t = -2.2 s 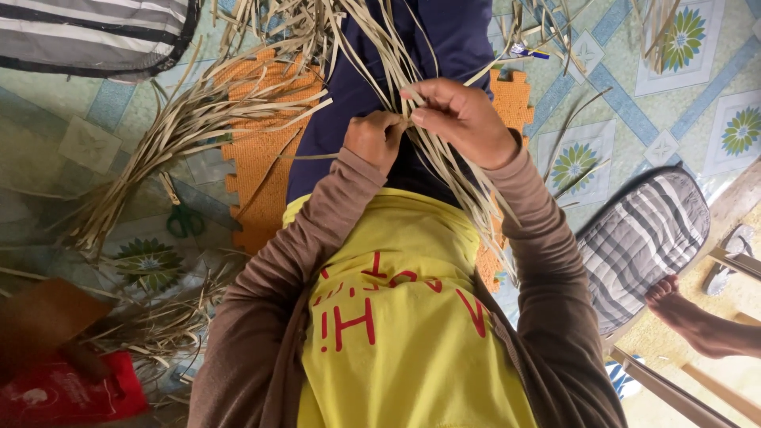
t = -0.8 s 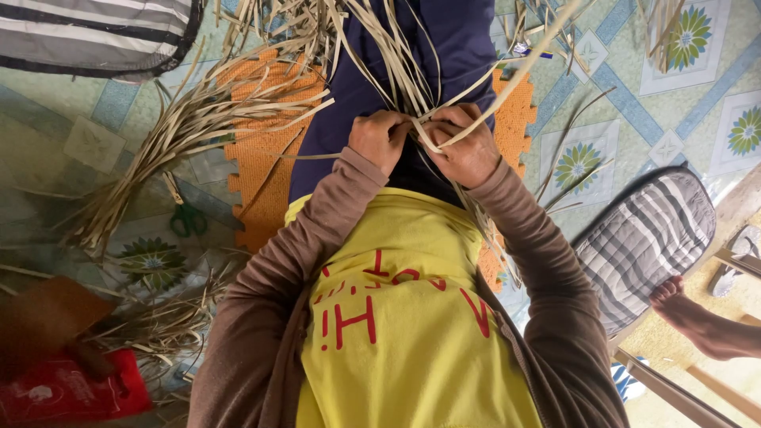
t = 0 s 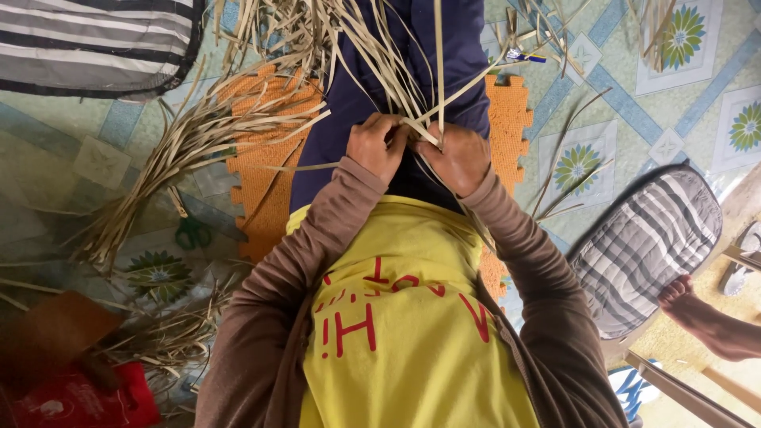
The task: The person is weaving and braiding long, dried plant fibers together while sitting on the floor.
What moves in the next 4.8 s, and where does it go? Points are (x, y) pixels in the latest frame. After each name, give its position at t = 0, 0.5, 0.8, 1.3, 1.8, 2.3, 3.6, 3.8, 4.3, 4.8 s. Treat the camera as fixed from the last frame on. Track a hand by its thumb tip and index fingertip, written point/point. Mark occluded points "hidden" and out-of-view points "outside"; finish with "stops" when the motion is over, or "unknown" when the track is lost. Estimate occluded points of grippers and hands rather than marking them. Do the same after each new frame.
right hand: (422, 144)/(428, 142) (405, 117)/(409, 113) (416, 108)/(423, 115) (409, 109)/(414, 103) (424, 134)/(423, 136) (426, 142)/(430, 131) (411, 113)/(424, 108) (414, 116)/(427, 109) (420, 129)/(443, 133) (425, 150)/(440, 152)

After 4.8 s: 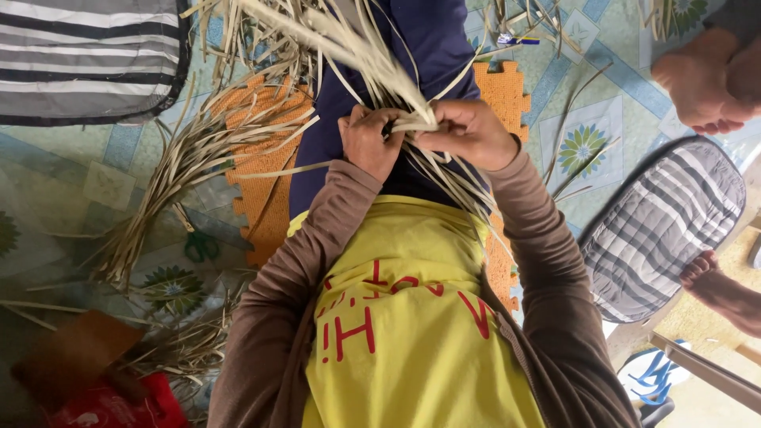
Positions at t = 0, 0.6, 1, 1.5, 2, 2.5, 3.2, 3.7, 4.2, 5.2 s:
partly woven bundle of dried fibers: (409, 121) (407, 120) (405, 120) (396, 117) (409, 124) (394, 120) (392, 123) (393, 125) (392, 120) (401, 130)
left hand: (399, 117)/(396, 123) (405, 115)/(396, 123) (404, 114)/(397, 122) (408, 117)/(398, 109) (401, 128)/(400, 118) (411, 125)/(404, 124) (399, 113)/(393, 112) (407, 118)/(394, 125) (412, 116)/(405, 119) (378, 110)/(359, 126)
right hand: (413, 147)/(429, 148) (419, 124)/(436, 122) (416, 132)/(433, 131) (408, 125)/(420, 117) (472, 145)/(483, 89) (436, 92)/(439, 89) (411, 136)/(420, 145) (409, 155)/(418, 166) (446, 227)/(453, 222) (415, 151)/(406, 154)

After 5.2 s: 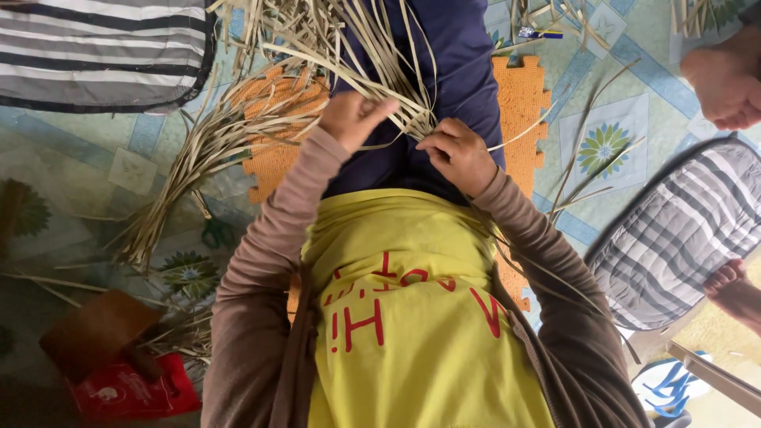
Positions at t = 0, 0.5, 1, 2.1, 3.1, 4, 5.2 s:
left hand: (393, 102)/(375, 118) (415, 114)/(392, 130) (416, 113)/(391, 128) (410, 126)/(399, 125) (409, 127)/(395, 126) (416, 122)/(401, 120) (406, 123)/(403, 120)
right hand: (430, 142)/(420, 145) (391, 144)/(424, 145) (411, 133)/(425, 142) (511, 166)/(516, 179) (419, 139)/(434, 134) (473, 204)/(476, 201) (422, 141)/(428, 123)

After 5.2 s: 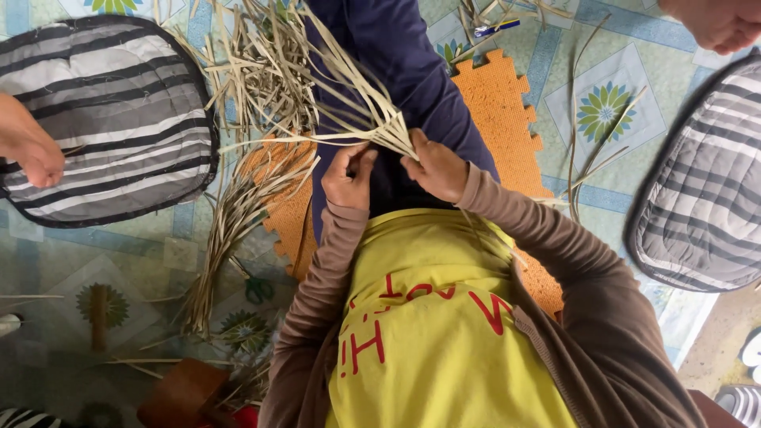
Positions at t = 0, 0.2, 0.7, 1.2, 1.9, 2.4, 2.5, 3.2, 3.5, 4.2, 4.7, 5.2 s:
partly woven bundle of dried fibers: (392, 133) (400, 125) (390, 138) (393, 140) (391, 141) (394, 144) (394, 144) (388, 147) (387, 148) (381, 145) (363, 155) (382, 157)
left hand: (376, 152)/(373, 149) (377, 158)/(378, 154) (352, 132)/(373, 161) (368, 147)/(359, 144) (381, 148)/(377, 148) (386, 146)/(378, 145) (385, 146)/(378, 146) (379, 148)/(375, 147) (381, 146)/(372, 146) (384, 142)/(366, 136) (382, 149)/(351, 132) (265, 137)/(260, 139)
right hand: (404, 159)/(408, 141) (418, 152)/(425, 127) (415, 165)/(415, 141) (411, 161)/(408, 151) (411, 163)/(409, 145) (410, 163)/(411, 150) (411, 163)/(412, 151) (412, 168)/(412, 142) (420, 168)/(411, 143) (499, 236)/(489, 152) (437, 229)/(401, 199) (373, 207)/(345, 199)

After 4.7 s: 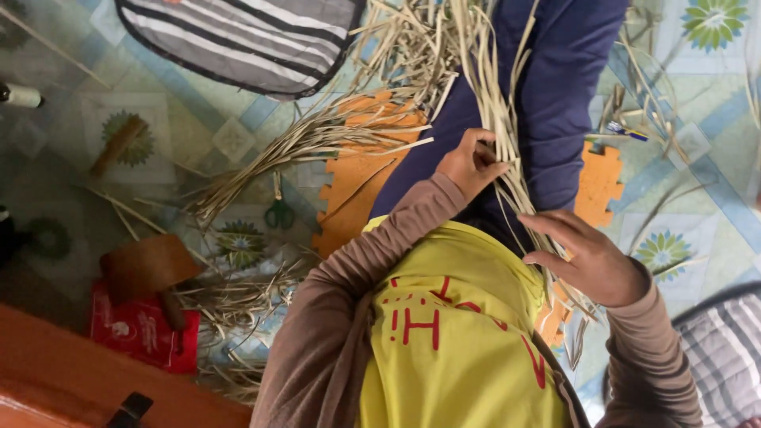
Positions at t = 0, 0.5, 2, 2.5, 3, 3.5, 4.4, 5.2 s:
partly woven bundle of dried fibers: (505, 160) (526, 183) stops
single long dried fiber strip: hidden hidden (420, 90) (522, 113) (585, 153) (591, 149) (588, 189) (634, 255)
left hand: (503, 168)/(488, 137) (402, 90)/(397, 88) (374, 126)/(350, 96) (499, 133)/(509, 99) (578, 139)/(586, 138) (438, 0)/outside (576, 250)/(594, 241) (544, 186)/(541, 187)
right hand: (529, 259)/(524, 216) (494, 206)/(481, 183) (491, 57)/(488, 69) (552, 108)/(557, 117) (602, 161)/(605, 158) (711, 262)/(710, 269) (685, 267)/(681, 280) outside/(760, 349)

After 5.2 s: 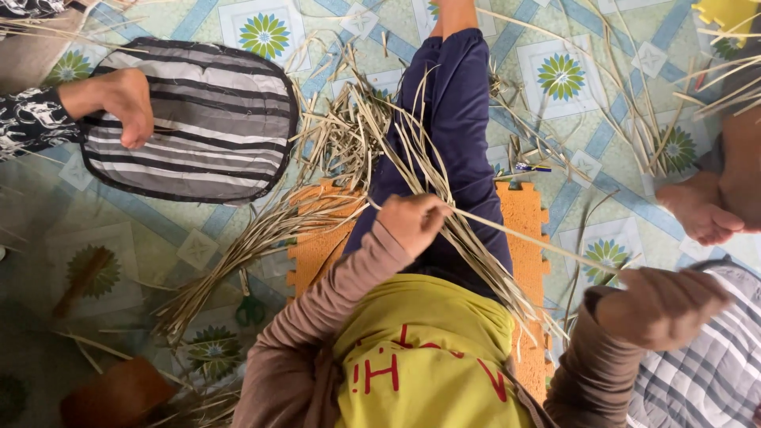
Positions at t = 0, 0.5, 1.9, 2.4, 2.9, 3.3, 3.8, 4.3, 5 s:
single long dried fiber strip: (523, 237) (540, 214) (458, 244) (483, 232) (480, 226) (474, 226) (442, 219) (412, 225) (431, 225)
left hand: (447, 209)/(445, 211) (377, 184)/(381, 183) (352, 247)/(361, 241) (427, 241)/(427, 244) (431, 246)/(443, 246) (361, 251)/(367, 249) (426, 220)/(422, 224) (334, 238)/(337, 242) (425, 232)/(421, 228)
right hand: (636, 272)/(630, 273) outside/(736, 277) (568, 243)/(566, 241) (534, 216)/(534, 205) (531, 215)/(528, 212) (605, 216)/(591, 209) (458, 215)/(459, 215) (459, 210)/(458, 210) (441, 221)/(444, 216)

